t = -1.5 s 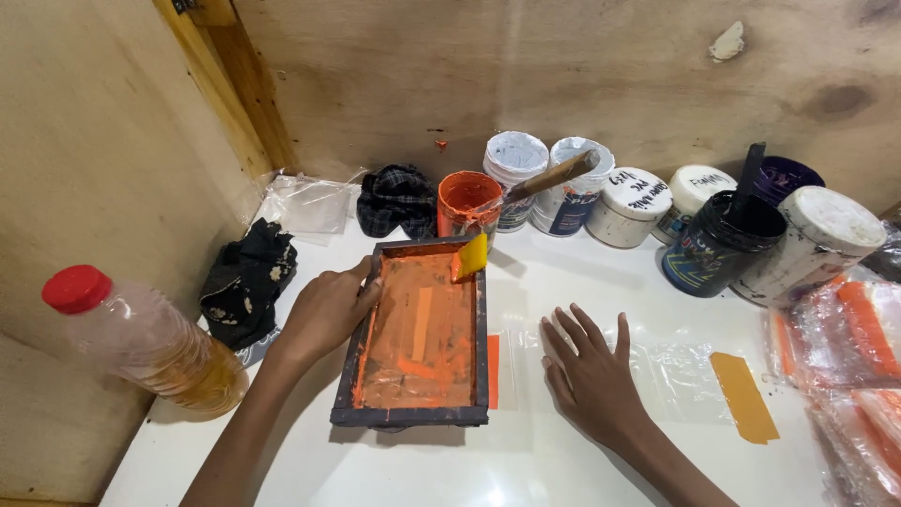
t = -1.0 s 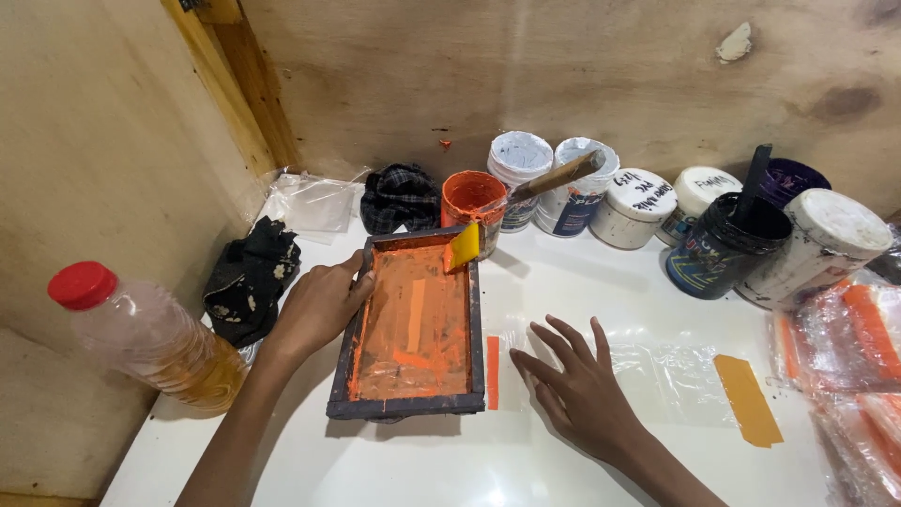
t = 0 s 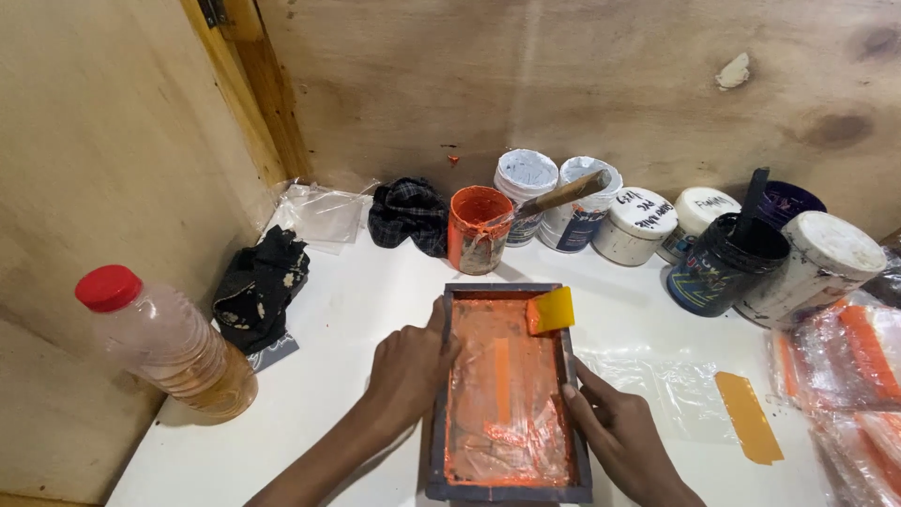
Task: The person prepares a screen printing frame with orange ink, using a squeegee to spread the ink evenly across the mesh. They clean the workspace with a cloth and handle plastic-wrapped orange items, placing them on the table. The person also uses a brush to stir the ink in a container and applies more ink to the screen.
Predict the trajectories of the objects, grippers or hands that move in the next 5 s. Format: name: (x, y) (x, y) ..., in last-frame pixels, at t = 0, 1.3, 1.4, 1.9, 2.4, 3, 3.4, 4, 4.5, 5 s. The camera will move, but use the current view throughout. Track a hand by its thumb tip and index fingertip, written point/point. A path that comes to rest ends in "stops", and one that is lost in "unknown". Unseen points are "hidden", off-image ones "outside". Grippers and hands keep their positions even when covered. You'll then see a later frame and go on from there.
dark screen printing frame with orange mesh: (507, 390) (540, 391) (540, 391) (540, 394) (538, 397) (538, 396) (539, 396) (614, 354) (643, 337) (624, 341)
left hand: (457, 338)/(438, 297) (469, 351)/(479, 323) (468, 352)/(480, 325) (467, 354)/(480, 329) (469, 354)/(479, 331) (468, 355)/(480, 334) (468, 355)/(481, 332) (470, 345)/(482, 328) (482, 345)/(486, 345) (470, 340)/(473, 343)
right hand: (567, 391)/(564, 357) (589, 395)/(591, 370) (587, 395)/(591, 370) (587, 399)/(586, 385) (586, 400)/(588, 378) (586, 400)/(585, 388) (587, 399)/(586, 386) (660, 360)/(653, 334) (694, 347)/(692, 324) (675, 350)/(670, 327)

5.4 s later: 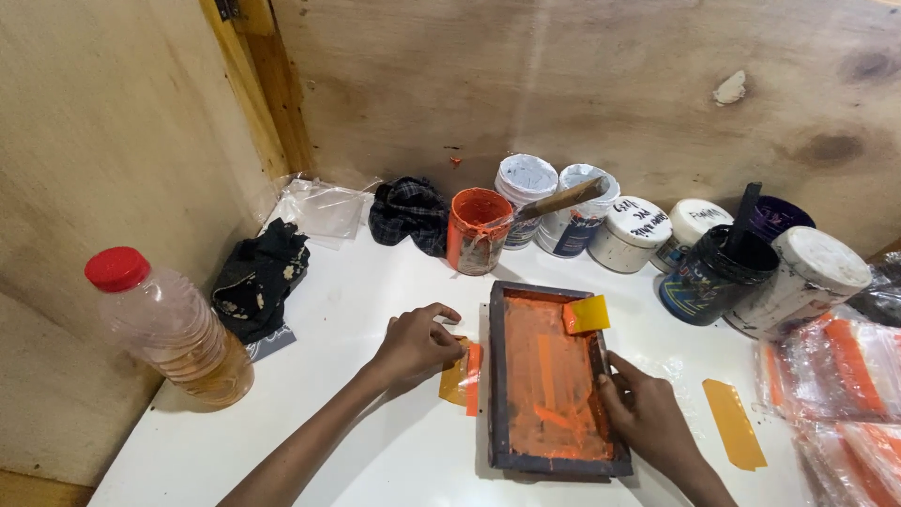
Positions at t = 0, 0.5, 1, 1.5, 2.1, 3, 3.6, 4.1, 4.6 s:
dark screen printing frame with orange mesh: (553, 379) (533, 389) (518, 393) (506, 391) stops
small yellow squeegee: (586, 314) (586, 314) (586, 314) (586, 314) (586, 314) (586, 314) (540, 338) (525, 324) (479, 321)
left hand: (460, 351)/(458, 328) (452, 343)/(457, 328) (461, 315)/(462, 299) (466, 325)/(456, 299) (469, 330)/(459, 302) (467, 328)/(456, 302) (463, 330)/(473, 300) stops
right hand: (602, 380)/(597, 361) (580, 390)/(580, 369) (566, 396)/(562, 374) (553, 391)/(547, 382) (556, 393)/(553, 381) (569, 359)/(578, 339) (545, 320)/(559, 305) (552, 319)/(550, 296) (519, 318)/(511, 304)

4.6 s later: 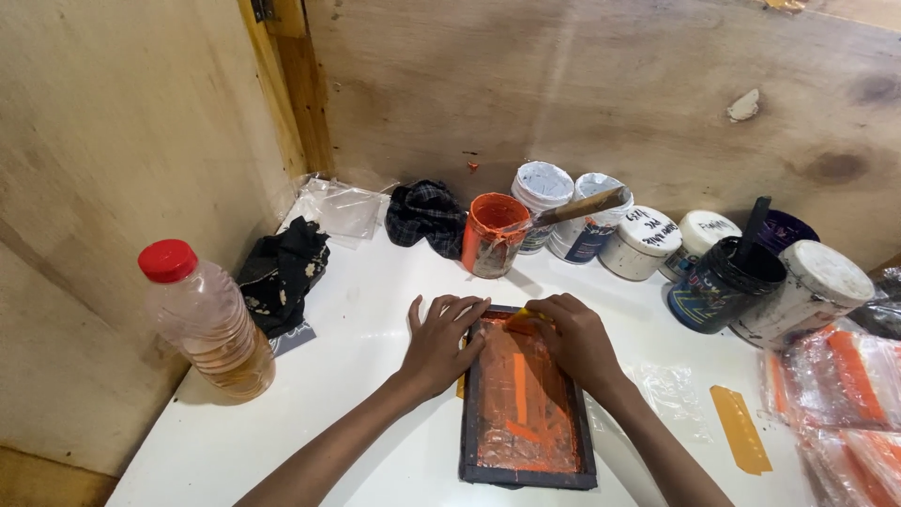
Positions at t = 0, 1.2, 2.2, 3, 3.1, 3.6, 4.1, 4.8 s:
small yellow squeegee: (521, 318) (506, 326) (516, 372) (520, 425) (521, 427) (568, 335) stops
left hand: (481, 332)/(490, 303) (481, 332)/(485, 302) (481, 331)/(485, 302) (481, 331)/(487, 302) (481, 330)/(486, 302) (481, 335)/(487, 306) (483, 333)/(486, 303) (484, 349)/(484, 321)
right hand: (536, 320)/(528, 306) (518, 334)/(514, 329) (533, 383)/(520, 372) (541, 430)/(527, 424) (539, 433)/(527, 425) (570, 329)/(571, 313) (573, 325)/(578, 314) (571, 369)/(567, 334)

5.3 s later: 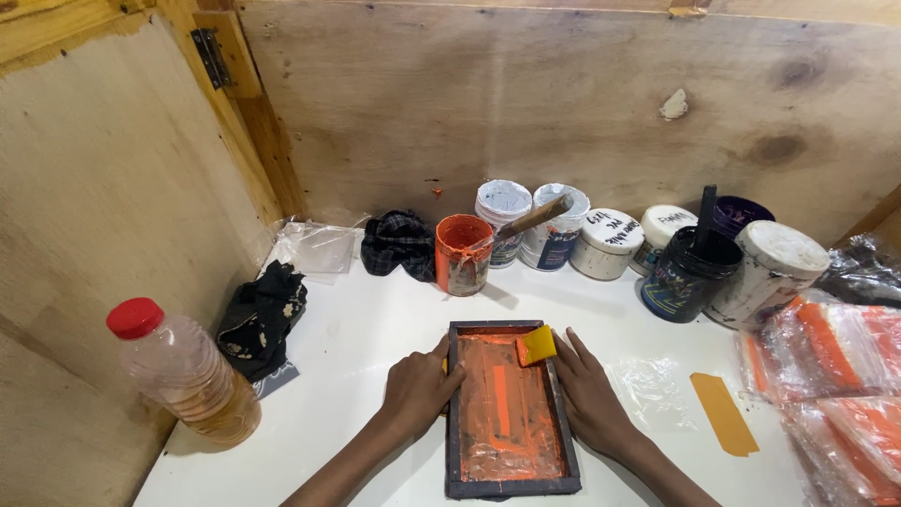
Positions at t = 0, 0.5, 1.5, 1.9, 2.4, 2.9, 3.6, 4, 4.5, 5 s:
dark screen printing frame with orange mesh: (507, 407) (508, 406) (508, 405) (508, 405) (507, 405) (506, 404) (505, 402) (505, 399) (478, 374) (417, 328)
left hand: (458, 365)/(457, 351) (459, 365)/(446, 337) (455, 368)/(448, 349) (456, 367)/(448, 344) (454, 368)/(447, 345) (454, 366)/(450, 355) (456, 362)/(452, 357) (454, 358)/(452, 345) (430, 335)/(422, 320) (362, 299)/(358, 288)
right hand: (547, 382)/(541, 341) (543, 384)/(540, 341) (538, 391)/(539, 344) (539, 390)/(538, 344) (538, 391)/(538, 345) (537, 394)/(537, 346) (536, 395)/(535, 347) (537, 402)/(537, 349) (552, 379)/(543, 341) (543, 387)/(524, 356)

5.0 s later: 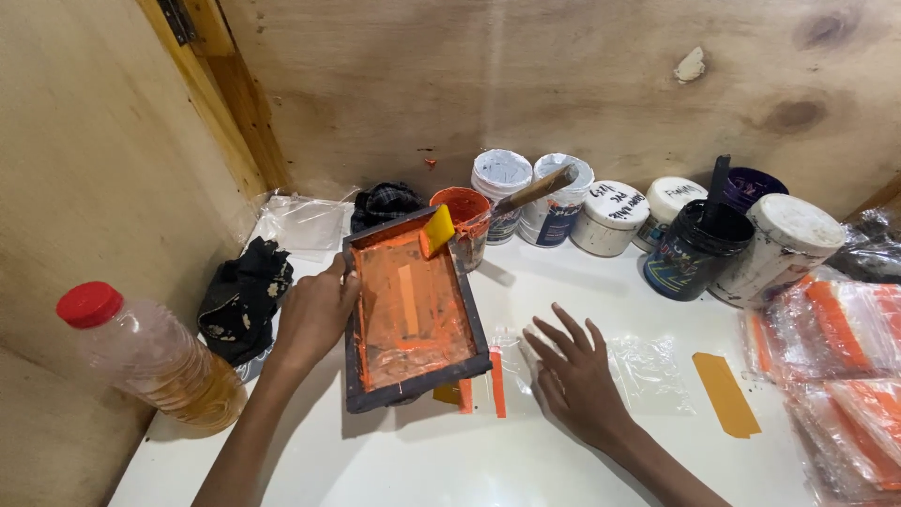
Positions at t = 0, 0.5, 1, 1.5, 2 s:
dark screen printing frame with orange mesh: (411, 307) (408, 308) (404, 304) (431, 324) (523, 382)
left hand: (352, 277)/(347, 266) (346, 276)/(340, 267) (342, 273)/(337, 267) (374, 287)/(370, 268) (461, 332)/(453, 299)
right hand: (541, 368)/(523, 337) (537, 373)/(520, 343) (507, 410)/(479, 388) (541, 375)/(519, 345) (575, 375)/(574, 349)

